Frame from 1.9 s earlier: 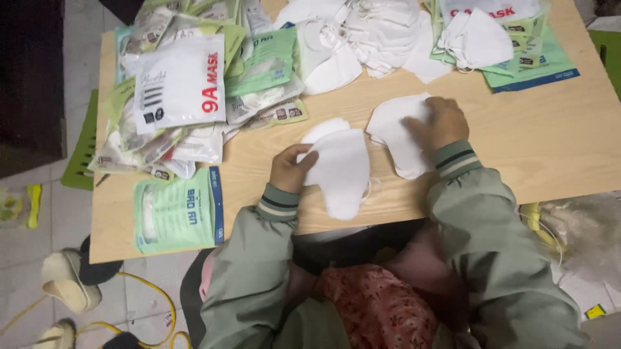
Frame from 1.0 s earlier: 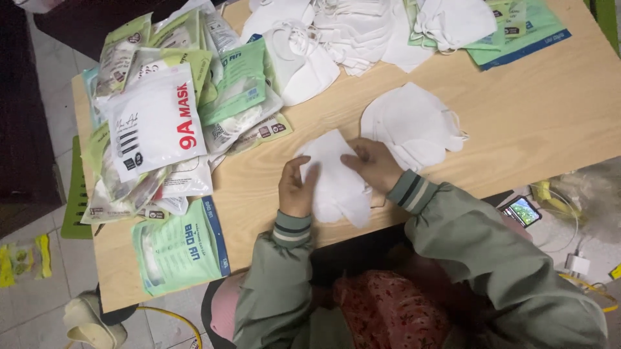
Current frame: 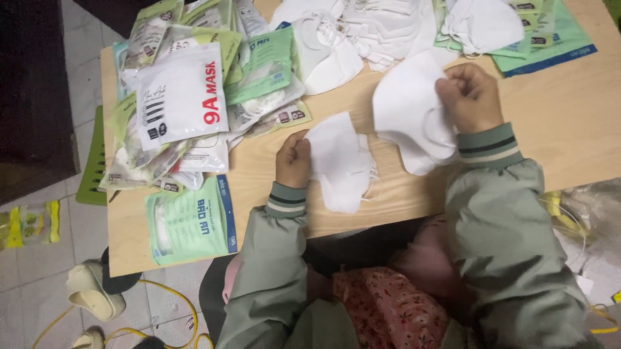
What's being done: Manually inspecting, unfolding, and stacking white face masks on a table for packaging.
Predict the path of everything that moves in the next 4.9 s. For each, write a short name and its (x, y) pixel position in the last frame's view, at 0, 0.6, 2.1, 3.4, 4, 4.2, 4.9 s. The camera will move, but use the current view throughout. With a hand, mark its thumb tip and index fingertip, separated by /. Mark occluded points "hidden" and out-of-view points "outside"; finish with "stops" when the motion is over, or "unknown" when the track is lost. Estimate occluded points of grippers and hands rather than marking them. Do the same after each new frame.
white face mask: (412, 104) (338, 158) hidden hidden hidden hidden hidden
white face mask: hidden (408, 128) (338, 153) (338, 161) (338, 161) (338, 161) hidden
white face mask: hidden hidden (402, 117) (402, 117) (402, 117) (406, 124) (343, 155)
left hand: (301, 139)/(309, 130) (310, 149)/(307, 131) (301, 146)/(308, 142) (313, 155)/(315, 141) (314, 157)/(317, 145) (313, 158)/(314, 145) (323, 150)/(324, 147)
right hand: (442, 80)/(444, 75) (421, 101)/(429, 87) (370, 128)/(374, 126) (320, 154)/(320, 139) (429, 108)/(439, 90) (430, 124)/(440, 104) (369, 145)/(371, 144)

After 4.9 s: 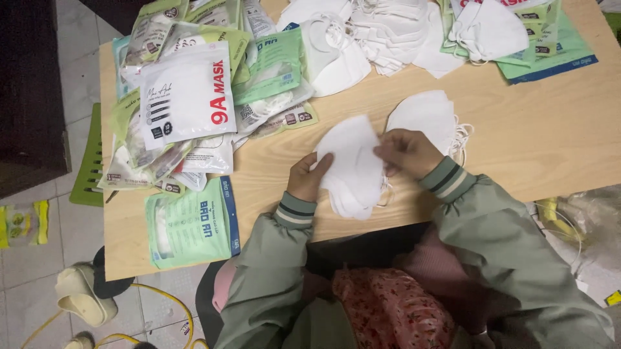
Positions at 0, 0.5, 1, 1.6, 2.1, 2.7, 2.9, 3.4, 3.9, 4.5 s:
white face mask: (423, 119) (420, 131) (387, 147) (346, 168) (346, 168) hidden hidden hidden hidden hidden
white face mask: hidden hidden hidden (418, 130) (418, 130) (381, 152) (347, 169) (343, 169) hidden hidden
white face mask: hidden hidden hidden hidden hidden hidden (427, 120) (420, 130) (385, 140) (347, 167)
left hand: (329, 154)/(329, 150) (325, 158)/(327, 156) (322, 155)/(327, 148) (323, 156)/(318, 140) (323, 160)/(322, 144) (319, 149)/(328, 147) (328, 157)/(329, 153) (320, 161)/(309, 137) (313, 147)/(325, 147) (320, 156)/(320, 153)
right hand: (377, 150)/(378, 149) (439, 122)/(454, 98) (409, 119)/(412, 115) (436, 122)/(452, 102) (433, 126)/(446, 111) (392, 139)/(394, 131) (367, 153)/(368, 140) (444, 121)/(457, 102) (402, 127)/(402, 123) (437, 129)/(456, 112)

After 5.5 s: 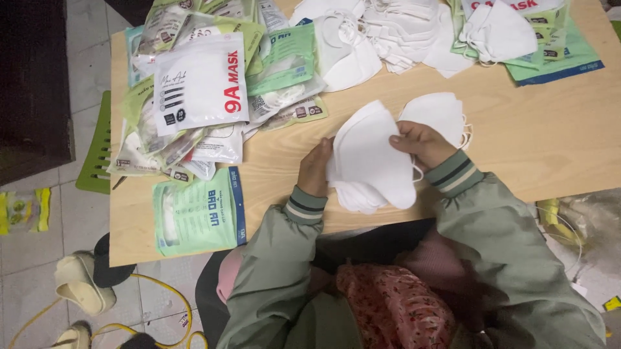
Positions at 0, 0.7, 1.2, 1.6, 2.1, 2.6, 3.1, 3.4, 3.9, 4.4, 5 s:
white face mask: (372, 153) (354, 154) hidden hidden hidden hidden hidden hidden hidden hidden hidden
white face mask: (435, 114) (435, 114) (379, 130) (358, 153) (358, 160) (358, 160) hidden hidden hidden hidden hidden
white face mask: hidden hidden hidden (435, 119) (427, 127) (426, 106) (366, 148) (377, 126) (356, 155) (353, 155) hidden
white face mask: hidden hidden hidden hidden hidden hidden (438, 115) (438, 115) (438, 115) (424, 130) (372, 144)
left hand: (326, 135)/(342, 131) (319, 144)/(323, 138) (320, 147)/(327, 144) (323, 146)/(330, 140) (334, 159)/(339, 143) (336, 155)/(341, 148) (332, 151)/(339, 150) (323, 149)/(326, 144) (331, 153)/(331, 148) (330, 152)/(326, 136) (333, 150)/(335, 145)
right hand: (388, 135)/(385, 134) (387, 135)/(387, 131) (413, 115)/(414, 113) (384, 134)/(384, 130) (446, 123)/(463, 104) (448, 100)/(449, 98) (387, 133)/(387, 128) (408, 115)/(406, 109) (396, 127)/(395, 116) (446, 126)/(451, 120) (392, 128)/(393, 123)

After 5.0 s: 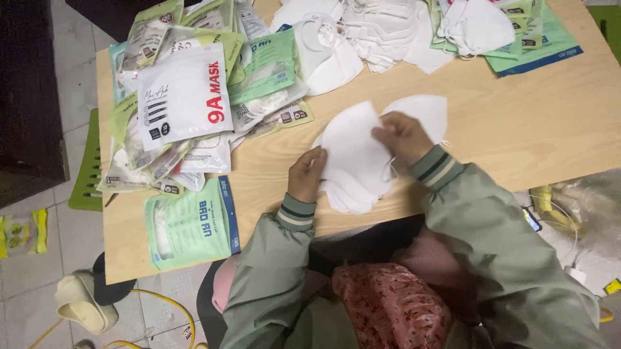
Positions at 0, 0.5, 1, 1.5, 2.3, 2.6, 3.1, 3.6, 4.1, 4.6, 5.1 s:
white face mask: (357, 145) (346, 164) (346, 164) hidden hidden hidden hidden hidden hidden hidden hidden
white face mask: (420, 116) (414, 126) (403, 117) (344, 162) hidden hidden hidden hidden hidden hidden hidden
white face mask: hidden hidden hidden (401, 126) (352, 148) (320, 154) (333, 166) (357, 169) (357, 169) (357, 169) hidden
stack of white face masks: hidden hidden hidden (350, 176) (350, 176) (348, 175) (402, 115) (428, 105) stops
white face mask: hidden hidden hidden hidden hidden hidden hidden (430, 100) (433, 100) (426, 99) (363, 168)
left hand: (320, 153)/(322, 148) (322, 157)/(327, 158) (316, 154)/(316, 147) (321, 157)/(303, 131) (307, 142)/(322, 139) (295, 151)/(287, 138) (308, 159)/(303, 153) (342, 159)/(338, 149) (340, 165)/(342, 154) (341, 162)/(342, 154) (340, 167)/(331, 149)
right hand: (376, 127)/(377, 123) (426, 118)/(449, 99) (410, 106)/(415, 98) (394, 113)/(406, 99) (359, 138)/(363, 128) (331, 173)/(337, 137) (394, 148)/(385, 115) (435, 114)/(432, 105) (433, 127)/(438, 104) (424, 119)/(424, 119) (403, 134)/(408, 128)

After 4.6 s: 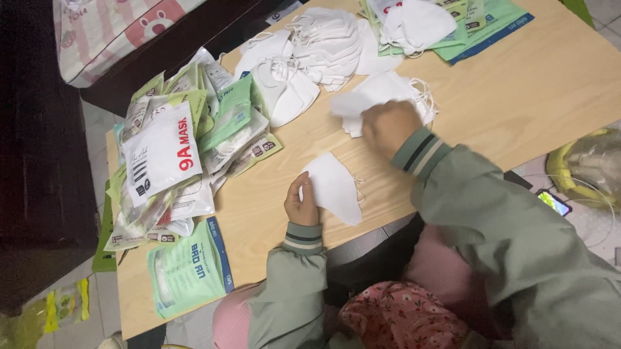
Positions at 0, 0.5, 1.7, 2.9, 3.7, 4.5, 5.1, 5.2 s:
white face mask: (364, 105) (329, 184) (338, 187) hidden hidden hidden hidden hidden
white face mask: hidden (384, 104) (341, 136) (336, 182) hidden hidden hidden hidden
white face mask: hidden hidden hidden (377, 110) (333, 182) hidden hidden hidden
white face mask: hidden hidden hidden hidden (378, 109) (336, 180) stops
white face mask: hidden hidden hidden hidden hidden (376, 114) (364, 109) (358, 108)
right hand: (366, 124)/(371, 124) (357, 143)/(362, 136) (358, 161)/(355, 156) (393, 132)/(390, 129) (396, 141)/(391, 125) (350, 170)/(349, 163) (373, 108)/(378, 101) (372, 106)/(374, 104)

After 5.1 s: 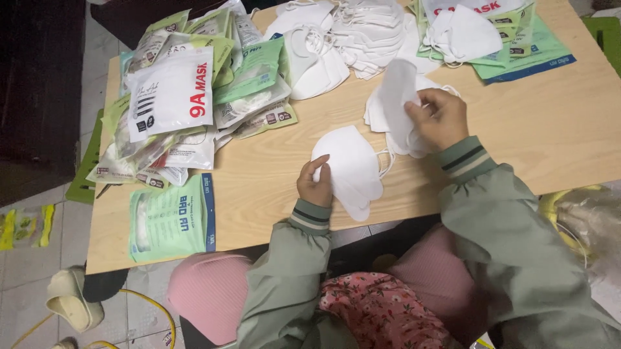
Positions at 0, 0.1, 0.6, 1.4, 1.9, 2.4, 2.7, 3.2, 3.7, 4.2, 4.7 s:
white face mask: (400, 102) (398, 98) (348, 169) (346, 173) hidden hidden hidden hidden hidden hidden hidden
white face mask: hidden hidden (407, 104) (359, 130) (346, 165) (346, 167) hidden hidden hidden hidden hidden
white face mask: hidden hidden hidden (406, 108) (404, 107) (379, 103) (342, 165) (344, 167) (344, 167) hidden hidden
white face mask: hidden hidden hidden hidden hidden hidden (402, 111) (403, 107) (362, 127) (345, 166) (346, 169)
white face mask: hidden hidden hidden hidden hidden hidden hidden hidden (403, 107) (403, 107) (388, 110)
left hand: (325, 164)/(327, 156) (323, 160)/(327, 156) (326, 164)/(324, 161) (313, 159)/(325, 155) (322, 165)/(319, 158) (324, 162)/(327, 158) (324, 163)/(323, 165) (322, 166)/(312, 156) (324, 162)/(327, 157) (322, 165)/(318, 158) (324, 164)/(321, 156)
right hand: (407, 103)/(413, 97) (410, 100)/(413, 98) (395, 128)/(399, 113) (373, 150)/(372, 143) (426, 133)/(421, 113) (404, 121)/(401, 118) (342, 181)/(344, 167) (413, 134)/(410, 128) (375, 147)/(375, 142) (393, 140)/(396, 123) (386, 135)/(390, 131)

